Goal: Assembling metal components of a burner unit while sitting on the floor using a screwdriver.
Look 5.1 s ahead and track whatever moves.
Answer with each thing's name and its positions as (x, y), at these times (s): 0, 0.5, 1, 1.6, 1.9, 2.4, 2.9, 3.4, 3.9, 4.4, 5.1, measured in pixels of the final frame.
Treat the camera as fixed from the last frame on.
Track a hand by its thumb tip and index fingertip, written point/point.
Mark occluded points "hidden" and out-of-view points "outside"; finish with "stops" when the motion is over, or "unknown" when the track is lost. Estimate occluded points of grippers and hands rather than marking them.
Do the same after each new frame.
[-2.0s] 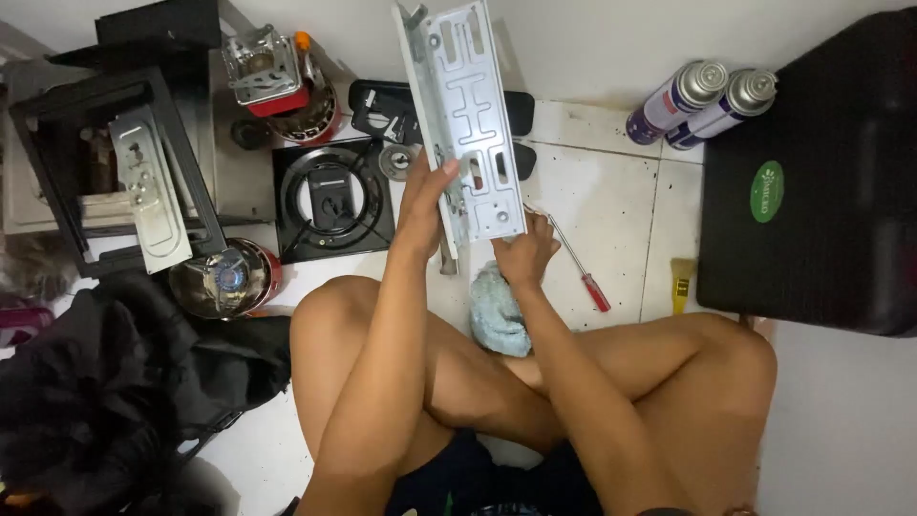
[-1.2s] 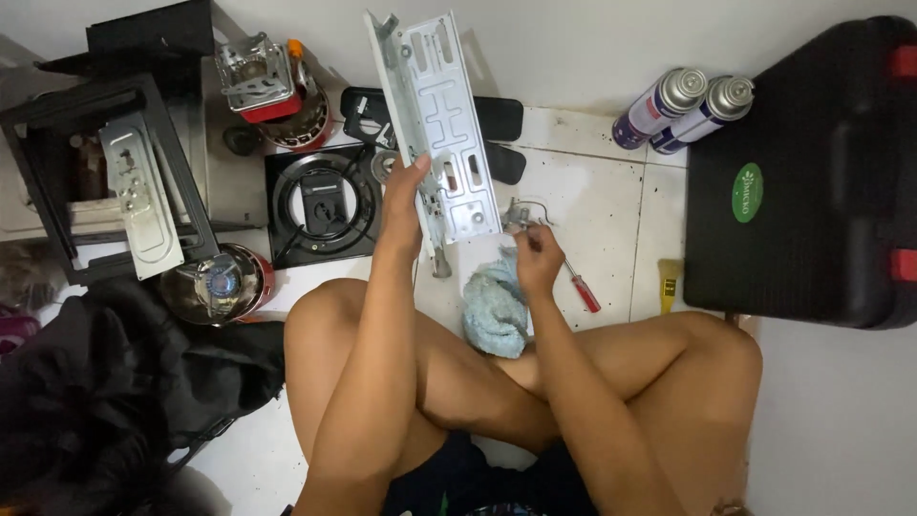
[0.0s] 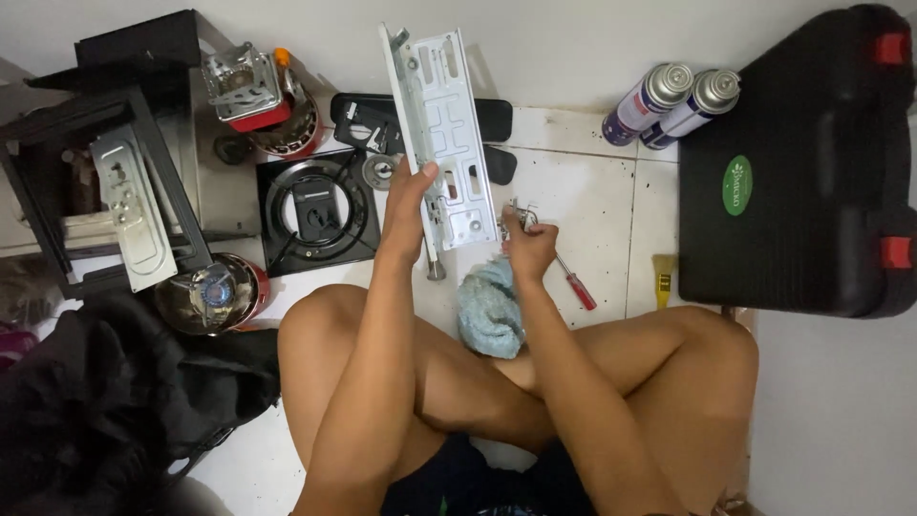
silver slotted metal bracket: (444, 142) (443, 139) (446, 144) (469, 163) (489, 182) (520, 209) (517, 222) (522, 232) (529, 243) (518, 224) (528, 210)
metal gas valve with copper tube: (517, 218) (515, 220) (527, 227) (547, 239) (557, 244) (552, 264) (532, 281) (527, 285) (523, 267) (520, 257) (526, 250)
left hand: (432, 159)/(414, 146) (432, 158)/(416, 143) (435, 164)/(418, 143) (457, 180)/(444, 161) (478, 198)/(466, 178) (510, 202)/(505, 200) (505, 208)/(501, 215) (513, 214)/(503, 219) (523, 221)/(511, 236) (517, 208)/(491, 215) (515, 212)/(501, 209)
right hand: (510, 213)/(530, 229) (499, 230)/(530, 219) (528, 253)/(540, 211) (542, 266)/(550, 222) (563, 267)/(552, 225) (554, 291)/(537, 241) (544, 299)/(524, 267) (523, 290)/(519, 276) (520, 272)/(515, 262) (509, 271)/(510, 237) (514, 263)/(523, 232)

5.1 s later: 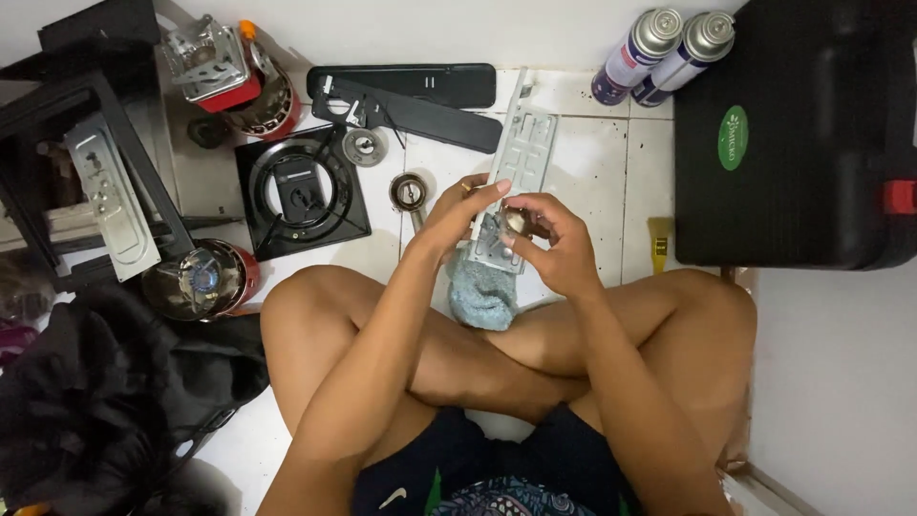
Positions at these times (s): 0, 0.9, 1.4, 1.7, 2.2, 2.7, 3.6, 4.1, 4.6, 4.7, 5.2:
metal gas valve with copper tube: (514, 224) (519, 219) (518, 221) (514, 225) (514, 226) (501, 230) stops
left hand: (501, 184)/(488, 182) (510, 175)/(501, 182) (506, 177)/(502, 184) (501, 178)/(499, 183) (504, 174)/(499, 179) (506, 166)/(495, 174) (487, 169)/(481, 170) (498, 159)/(482, 169) (500, 166)/(480, 178) stops
right hand: (502, 238)/(510, 205) (504, 233)/(509, 202) (509, 236)/(508, 203) (508, 242)/(507, 208) (505, 244)/(506, 208) (493, 249)/(496, 210) (507, 237)/(492, 209) (521, 269)/(498, 211) (495, 247)/(501, 213) (498, 245)/(501, 215) (506, 237)/(505, 209)

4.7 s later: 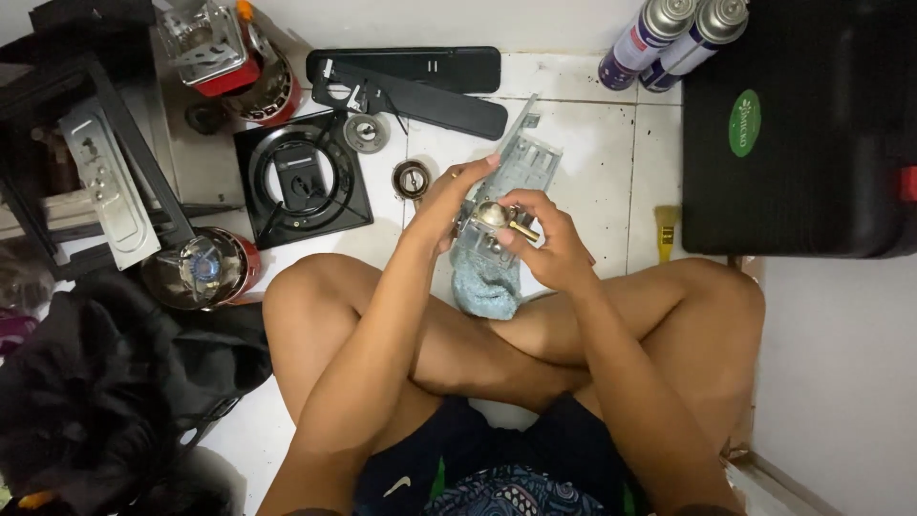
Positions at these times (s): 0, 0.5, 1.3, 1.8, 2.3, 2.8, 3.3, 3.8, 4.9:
left hand: (499, 151)/(480, 165) (499, 156)/(478, 170) (498, 155)/(477, 168) (491, 156)/(463, 165) (497, 155)/(463, 166) (501, 155)/(469, 168) (500, 152)/(481, 171) (496, 152)/(476, 164) (494, 155)/(461, 164)
right hand: (498, 236)/(502, 204) (507, 227)/(506, 198) (505, 229)/(500, 203) (504, 223)/(491, 198) (491, 247)/(484, 208) (476, 260)/(489, 209) (480, 256)/(496, 205) (482, 256)/(495, 204) (483, 267)/(490, 206)

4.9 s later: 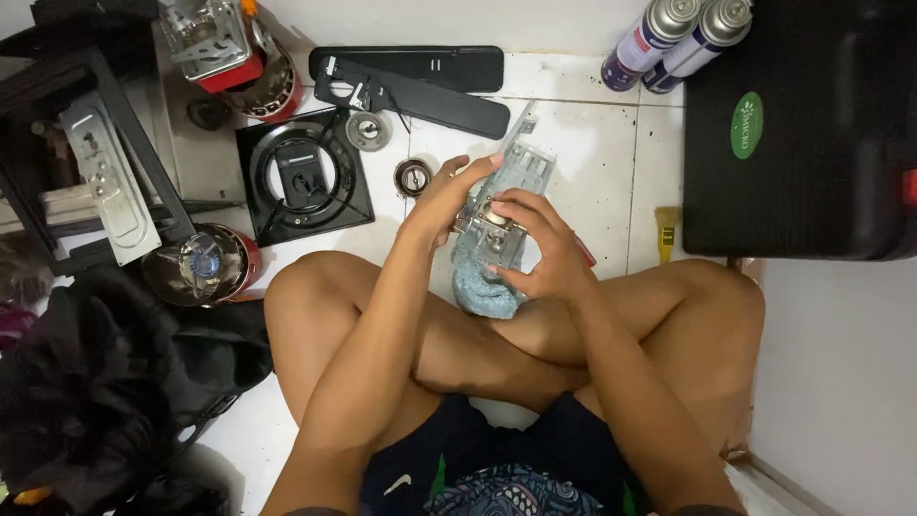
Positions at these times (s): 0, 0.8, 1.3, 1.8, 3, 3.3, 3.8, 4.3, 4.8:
silver slotted metal bracket: (507, 192) (511, 188) (521, 199) (542, 201) (511, 271) (527, 286) (526, 307) stops
metal gas valve with copper tube: (496, 216) (497, 216) (542, 205) (576, 162) (533, 177) (530, 187) (525, 203) (526, 207) (528, 210)
left hand: (498, 153)/(464, 162) (518, 144)/(483, 166) (500, 160)/(476, 170) (511, 210)/(493, 141) (536, 225)/(514, 188) (555, 223)/(511, 204) (548, 248)/(499, 228) (546, 255)/(495, 229) (544, 259)/(502, 232)
right hand: (485, 265)/(493, 204) (484, 250)/(481, 207) (523, 226)/(536, 170) (549, 192)/(584, 132) (547, 200)/(542, 179) (554, 191)/(544, 197) (544, 200)/(530, 208) (538, 204)/(529, 214) (538, 206)/(530, 216)

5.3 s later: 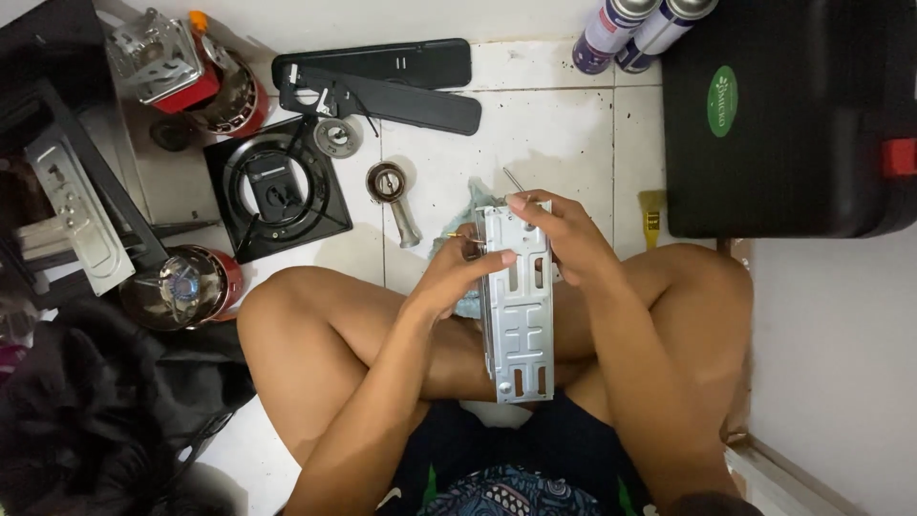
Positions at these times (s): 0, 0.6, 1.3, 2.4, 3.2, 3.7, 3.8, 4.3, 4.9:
left hand: (525, 250)/(483, 228) (515, 260)/(502, 240) (521, 263)/(507, 241) (527, 257)/(505, 243) (533, 257)/(500, 243) (531, 259)/(505, 242) stops
right hand: (518, 196)/(511, 204) (542, 183)/(513, 200) (531, 194)/(512, 197) (532, 187)/(511, 198) (532, 188)/(518, 205) (554, 174)/(513, 196) (552, 178)/(516, 196) (533, 192)/(520, 203) (536, 196)/(517, 202)

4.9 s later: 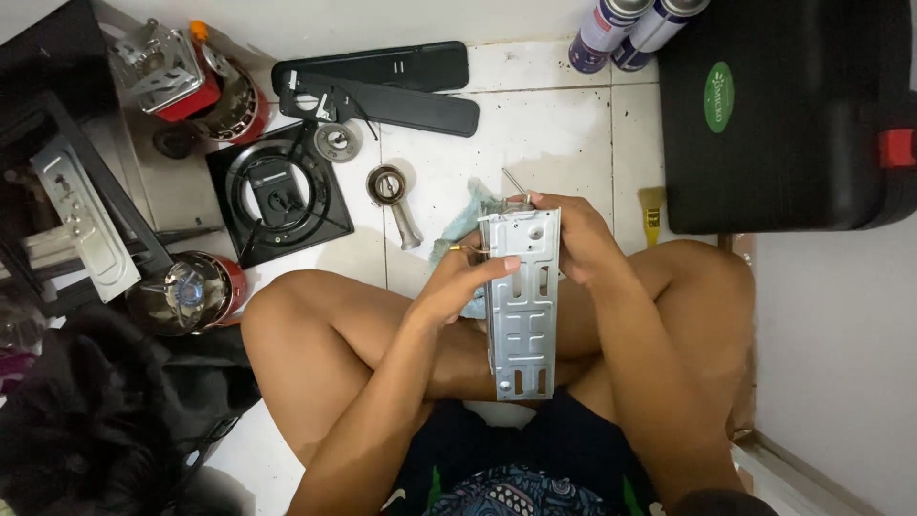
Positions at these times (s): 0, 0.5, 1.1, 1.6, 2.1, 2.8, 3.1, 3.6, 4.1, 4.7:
left hand: (518, 265)/(508, 244) (525, 263)/(510, 246) (540, 252)/(493, 237) (546, 251)/(493, 237) (544, 255)/(491, 241) (540, 258)/(491, 243) (540, 258)/(491, 242) (540, 251)/(491, 241) (543, 253)/(495, 244) (538, 259)/(504, 246)

